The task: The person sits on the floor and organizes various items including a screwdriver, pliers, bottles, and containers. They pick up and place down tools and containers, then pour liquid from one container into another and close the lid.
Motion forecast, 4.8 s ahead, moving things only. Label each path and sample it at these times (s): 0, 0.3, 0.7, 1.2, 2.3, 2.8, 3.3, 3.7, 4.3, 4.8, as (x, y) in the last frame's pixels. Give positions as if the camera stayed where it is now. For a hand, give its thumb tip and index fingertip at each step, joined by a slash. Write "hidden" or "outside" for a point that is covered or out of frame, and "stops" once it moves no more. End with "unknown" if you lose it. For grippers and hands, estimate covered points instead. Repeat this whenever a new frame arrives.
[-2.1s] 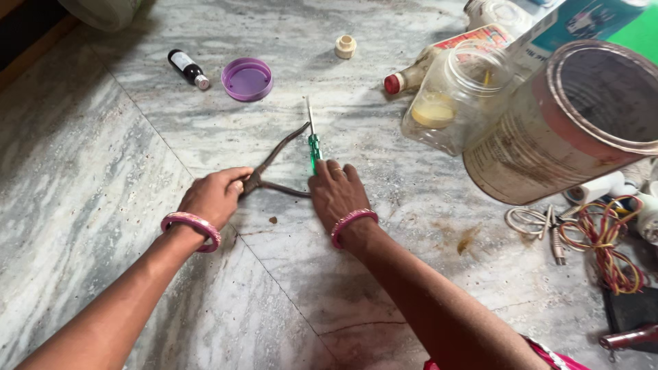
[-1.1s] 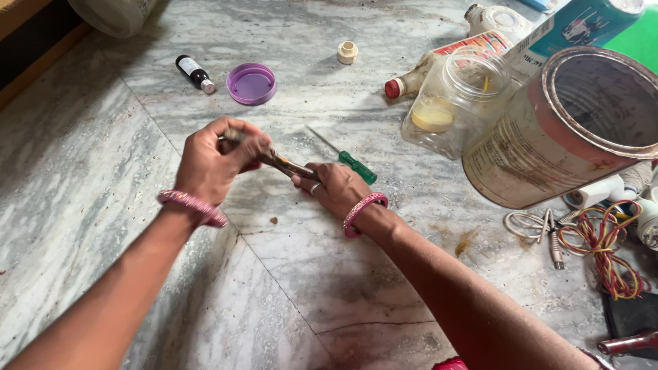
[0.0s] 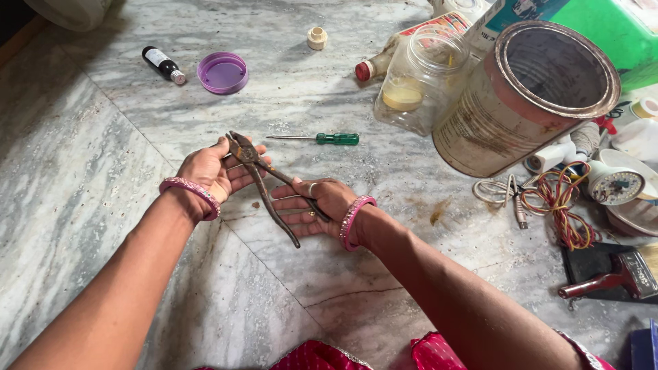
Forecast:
rusty metal pliers: (267, 181) (292, 177) (351, 180) (431, 201) outside outside outside outside outside outside
left hand: (221, 137)/(247, 143) (252, 130)/(275, 137) (356, 147)/(350, 142) (451, 172)/(444, 183) outside outside outside outside outside outside
right hand: (296, 180)/(274, 197) (324, 173)/(302, 190) (355, 214)/(366, 194) (463, 257)/(475, 223) outside outside outside unknown

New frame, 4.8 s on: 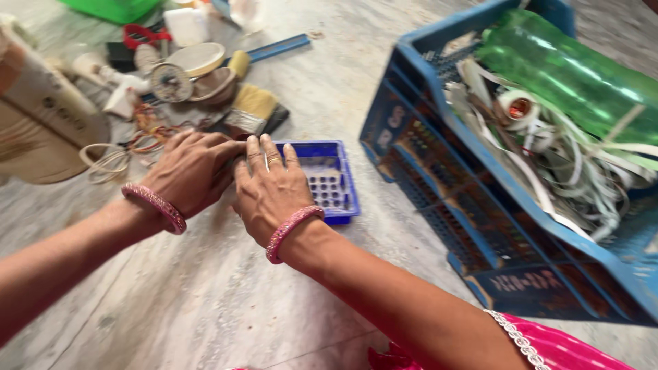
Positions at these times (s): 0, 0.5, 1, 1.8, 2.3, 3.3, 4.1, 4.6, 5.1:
coiled white USB cable: (118, 158) (118, 158) (108, 179) (7, 280) (53, 278) stops
left hand: (233, 171)/(245, 145) (125, 208)/(123, 180) (94, 220)/(101, 208) outside outside outside outside outside outside
right hand: (238, 207)/(243, 155) (161, 231)/(144, 187) (150, 234)/(125, 194) (41, 301)/outside outside outside outside outside outside

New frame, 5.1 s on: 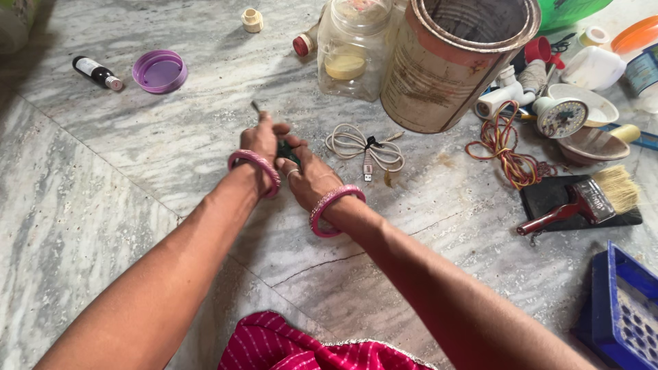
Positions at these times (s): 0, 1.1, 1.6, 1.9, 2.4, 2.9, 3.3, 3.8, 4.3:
green-handled screwdriver: (281, 147) (328, 178) (338, 175) (334, 183) (328, 172) (319, 160) (318, 158) (324, 163) (298, 153)
left hand: (263, 113)/(285, 129) (236, 122)/(251, 125) (280, 120)/(264, 97) (333, 162)/(326, 159) (325, 116)/(312, 82) (321, 119)/(302, 149) (299, 132)/(280, 162) (310, 130)/(288, 157) (280, 125)/(263, 151)
right hand: (280, 160)/(291, 138) (347, 179)/(327, 198) (366, 159)/(335, 199) (356, 147)/(350, 200) (348, 136)/(342, 186) (343, 142)/(311, 176) (323, 168)/(333, 161) (350, 145)/(343, 186) (317, 161)/(315, 155)

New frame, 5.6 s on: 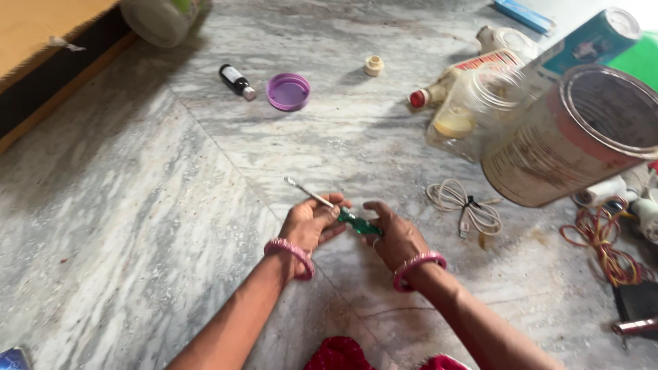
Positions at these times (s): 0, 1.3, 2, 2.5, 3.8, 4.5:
green-handled screwdriver: (340, 214) outside outside outside outside outside
left hand: (336, 208)/(339, 201) (23, 368)/(25, 345) outside outside outside (91, 346)/(92, 333)
right hand: (366, 239)/(366, 206) outside outside outside outside (160, 356)/(117, 317)

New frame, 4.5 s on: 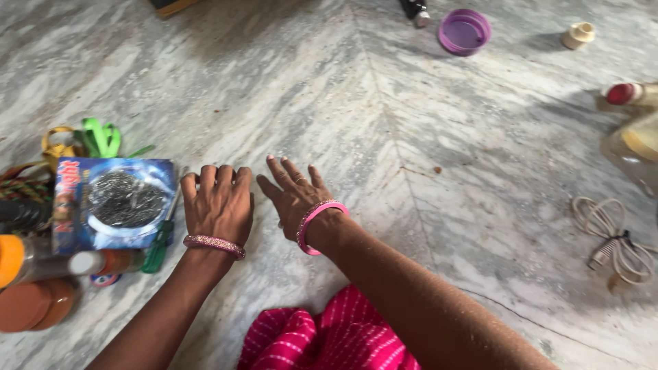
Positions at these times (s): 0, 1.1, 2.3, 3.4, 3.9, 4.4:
purple plastic lid: (464, 32) (464, 32) (464, 32) (513, 55) (522, 51) (533, 60)
small dark medicine bottle with white label: (415, 8) (415, 8) (415, 8) (415, 8) outside (450, 45)
left hand: (240, 188)/(241, 178) (448, 168)/(501, 131) (518, 102)/(542, 68) (464, 45)/(460, 27) (430, 2)/outside (467, 47)/(474, 39)
right hand: (282, 223)/(260, 174) (511, 199)/(526, 140) (578, 146)/(618, 99) (495, 98)/(521, 49) (482, 92)/(506, 43) (460, 94)/(483, 47)

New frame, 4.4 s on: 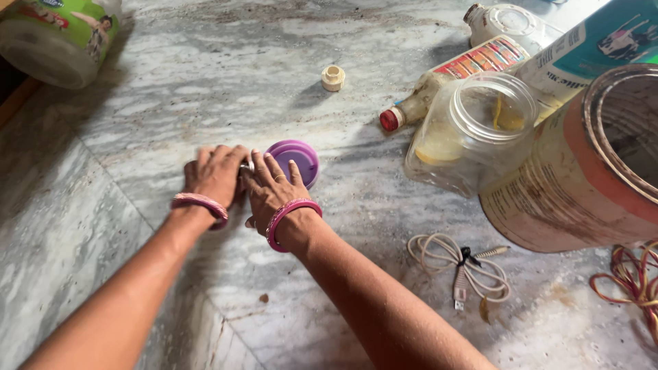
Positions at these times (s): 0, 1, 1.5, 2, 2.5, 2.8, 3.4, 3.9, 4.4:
small dark medicine bottle with white label: (228, 164) (336, 234) (340, 227) (324, 213) (311, 204) (306, 202) (310, 185) (331, 196) (328, 216)
left hand: (238, 168)/(241, 156) (330, 202)/(335, 198) (329, 194)/(333, 196) (314, 179)/(319, 185) (302, 166)/(305, 167) (334, 225)/(291, 167) (318, 188)/(303, 169) (344, 221)/(315, 166) (313, 167)/(346, 180)
right hand: (250, 226)/(247, 169) (365, 217)/(329, 261) (368, 211)/(340, 252) (349, 212)/(336, 232) (326, 204)/(306, 225) (347, 196)/(318, 233) (323, 202)/(295, 217) (374, 188)/(331, 230) (392, 198)/(316, 237)

